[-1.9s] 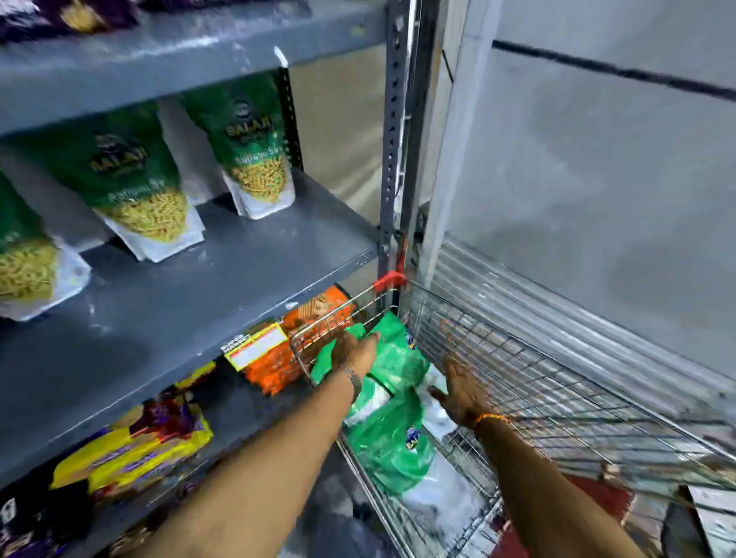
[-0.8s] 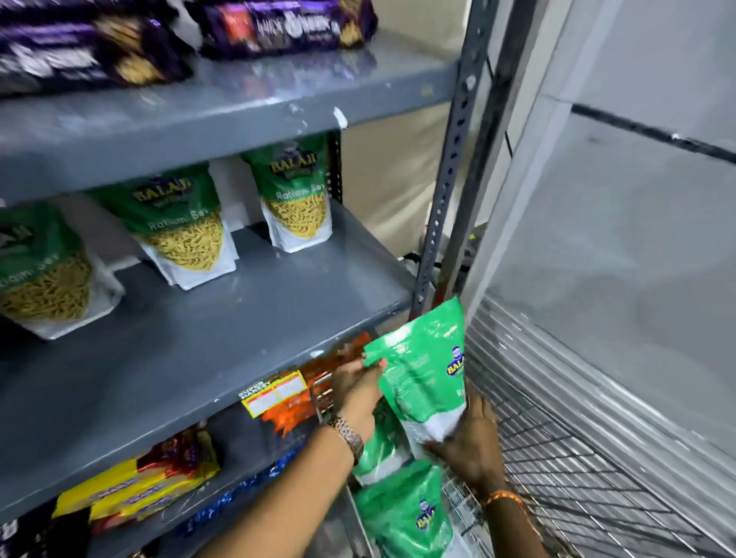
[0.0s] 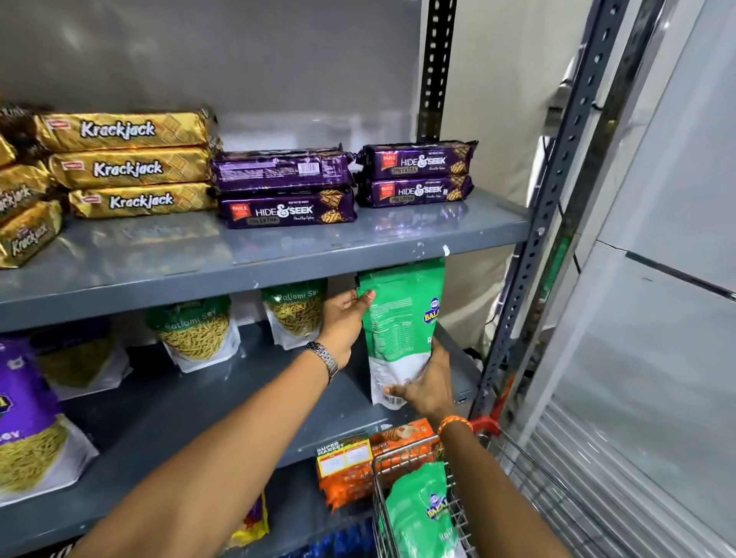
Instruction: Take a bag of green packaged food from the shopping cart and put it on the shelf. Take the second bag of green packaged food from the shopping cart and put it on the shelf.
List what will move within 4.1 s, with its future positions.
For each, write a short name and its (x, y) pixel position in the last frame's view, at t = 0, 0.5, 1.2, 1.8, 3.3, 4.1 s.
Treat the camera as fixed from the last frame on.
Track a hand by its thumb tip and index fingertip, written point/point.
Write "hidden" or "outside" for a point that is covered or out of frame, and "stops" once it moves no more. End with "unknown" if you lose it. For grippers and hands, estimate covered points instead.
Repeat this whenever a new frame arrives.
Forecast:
green Balaji Ratlami Sev bag: (401, 328) (401, 328) (420, 326) stops
green Balaji Ratlami Sev bag: (423, 513) (423, 513) (423, 513) (428, 525) (295, 365) (296, 349)
left hand: (374, 299)/(371, 296) (395, 361)/(396, 370) (373, 319)/(395, 333) (447, 467)/(447, 473) (265, 329)/(272, 319) (279, 364)/(287, 377)
right hand: (388, 394)/(429, 343) (433, 371)/(422, 349) (427, 396)/(425, 356) (458, 515)/(455, 492) (351, 335)/(341, 326) (342, 390)/(329, 359)

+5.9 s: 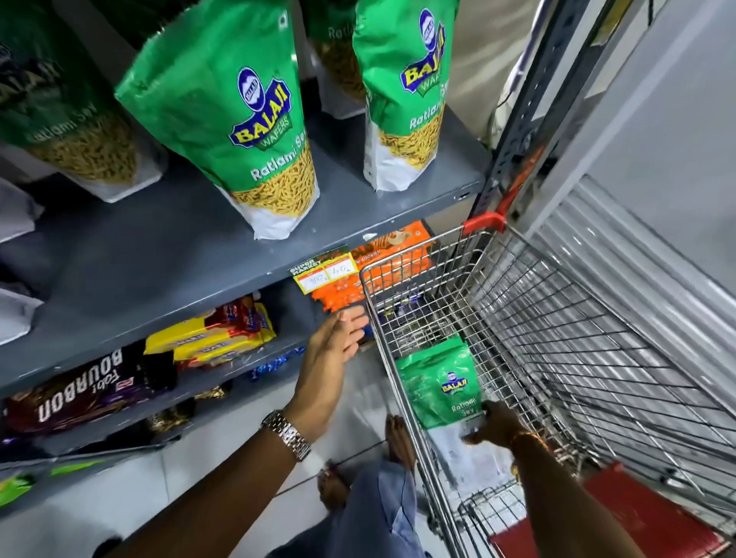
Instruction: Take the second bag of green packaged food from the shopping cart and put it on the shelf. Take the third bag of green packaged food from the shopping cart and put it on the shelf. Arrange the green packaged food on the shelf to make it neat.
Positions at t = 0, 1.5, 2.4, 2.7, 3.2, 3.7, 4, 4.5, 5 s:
green Balaji Ratlami Sev bag: (244, 124) (244, 124) (244, 124) (244, 124) (244, 124) (244, 124) (250, 151) (243, 143) (251, 153)
green Balaji Ratlami Sev bag: (453, 411) (292, 339) (40, 224) (34, 230) outside (24, 223) (22, 220) (46, 214) (42, 221)
left hand: (343, 315)/(365, 307) (220, 270)/(225, 258) outside/(12, 235) (31, 255)/(54, 262) (39, 286)/(25, 258) outside outside (100, 271)/(46, 238) (136, 294)/(76, 287)
right hand: (463, 436)/(480, 410) (352, 363)/(354, 308) (135, 278)/(136, 197) (149, 290)/(94, 227) (150, 326)/(78, 266) (260, 241)/(322, 159) (259, 223)/(305, 142) (228, 226)/(296, 163) (343, 185)/(414, 143)

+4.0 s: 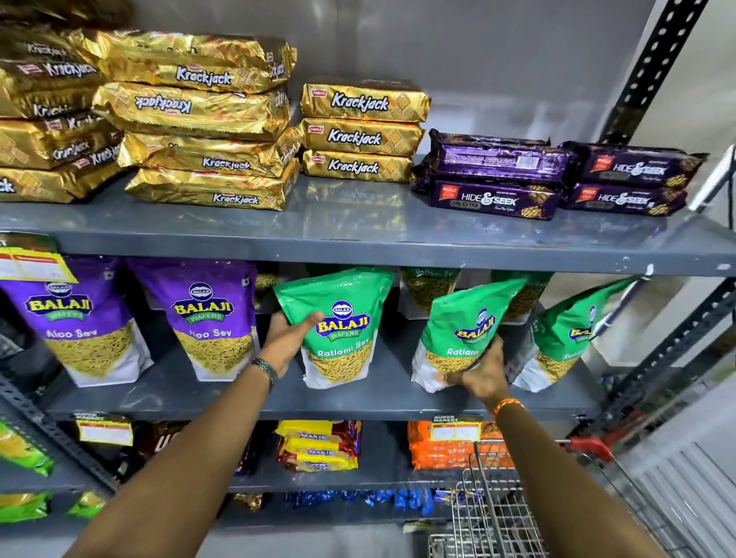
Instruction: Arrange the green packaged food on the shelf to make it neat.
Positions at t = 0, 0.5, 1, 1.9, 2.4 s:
green Balaji Ratlami Sev bag: (460, 335) (455, 328) (452, 333) (450, 324) (455, 327)
left hand: (325, 316)/(315, 308) (340, 366)/(315, 333) (353, 390)/(321, 370) (448, 364)/(424, 335) (455, 373)/(409, 331)
right hand: (442, 377)/(484, 338) (424, 371)/(476, 349) (511, 377)/(567, 370) (517, 366)/(586, 350) (522, 361)/(604, 359)

